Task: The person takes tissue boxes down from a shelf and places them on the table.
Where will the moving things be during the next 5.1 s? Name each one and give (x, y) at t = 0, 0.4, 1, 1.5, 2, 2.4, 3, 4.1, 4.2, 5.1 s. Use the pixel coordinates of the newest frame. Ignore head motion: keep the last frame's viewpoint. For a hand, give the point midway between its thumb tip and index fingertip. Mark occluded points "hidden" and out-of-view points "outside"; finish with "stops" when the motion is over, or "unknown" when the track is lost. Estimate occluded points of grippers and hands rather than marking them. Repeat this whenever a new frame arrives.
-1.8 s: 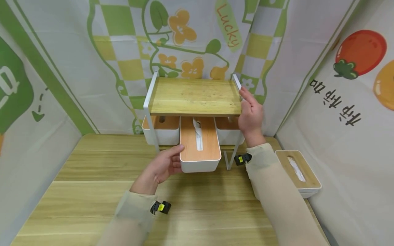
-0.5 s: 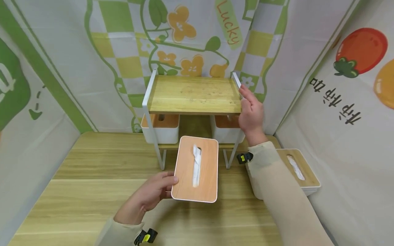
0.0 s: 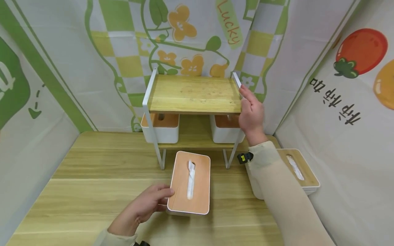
white tissue box with wooden lid: (190, 183) (186, 187) (183, 190) (178, 190) (186, 189) (200, 188) (220, 186) (235, 184) (236, 184) (241, 184)
left hand: (172, 189) (170, 193) (167, 196) (160, 190) (168, 189) (181, 189) (201, 185) (217, 183) (217, 183) (223, 183)

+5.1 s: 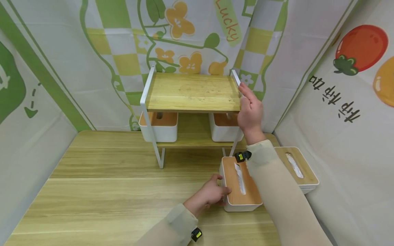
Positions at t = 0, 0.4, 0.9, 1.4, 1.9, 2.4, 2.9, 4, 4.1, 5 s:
white tissue box with wooden lid: (159, 124) (159, 124) (159, 124) (159, 124) (159, 124) (159, 124) (159, 124) (167, 124) (168, 124) (176, 126)
left hand: (222, 182) (223, 182) (224, 182) (221, 181) (209, 168) (189, 144) (178, 127) (183, 123) stops

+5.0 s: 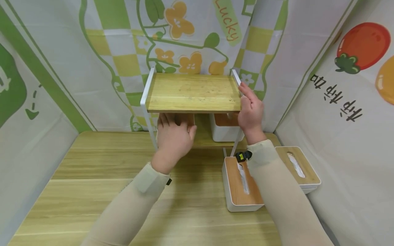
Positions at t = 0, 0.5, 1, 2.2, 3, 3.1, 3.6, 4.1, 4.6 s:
white tissue box with wooden lid: (176, 126) (178, 128) (181, 129) (185, 133) stops
left hand: (185, 122) (186, 125) (192, 129) (195, 133) (186, 128) (183, 127) (166, 128) (165, 138) (164, 139)

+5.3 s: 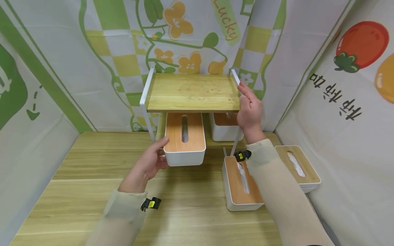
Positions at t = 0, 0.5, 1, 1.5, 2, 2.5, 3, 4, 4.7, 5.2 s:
white tissue box with wooden lid: (185, 137) (185, 138) (185, 140) (185, 144) (184, 147) (183, 151) (186, 158) (175, 184) (152, 195) (150, 196)
left hand: (165, 138) (167, 142) (168, 143) (167, 144) (166, 147) (165, 151) (167, 164) (156, 186) (135, 199) (133, 202)

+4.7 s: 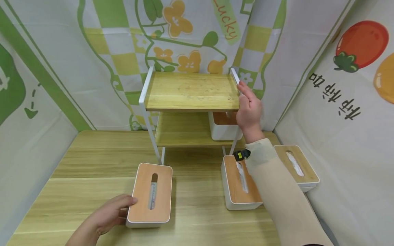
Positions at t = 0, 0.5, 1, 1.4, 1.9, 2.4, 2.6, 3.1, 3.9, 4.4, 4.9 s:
white tissue box with wooden lid: (151, 194) (149, 196) (145, 196) (150, 196) (163, 193) (176, 191) (183, 190) (194, 187) (205, 185) (208, 184) (210, 183)
left hand: (133, 198) (132, 201) (127, 193) (132, 192) (146, 189) (159, 186) (165, 184) (176, 182) (186, 180) (189, 179) (191, 178)

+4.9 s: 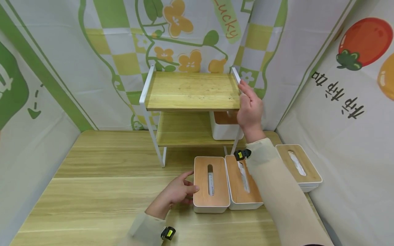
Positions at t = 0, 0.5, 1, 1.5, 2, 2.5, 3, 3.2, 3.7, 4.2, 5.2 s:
white tissue box with wooden lid: (227, 122) (227, 122) (227, 122) (227, 122) (227, 122) (227, 122) (226, 123) (224, 124) (211, 124) (203, 125) (197, 128)
left hand: (192, 178) (193, 178) (193, 178) (193, 178) (201, 158) (218, 133) (218, 128) (214, 129) (199, 131) (203, 126) (206, 128)

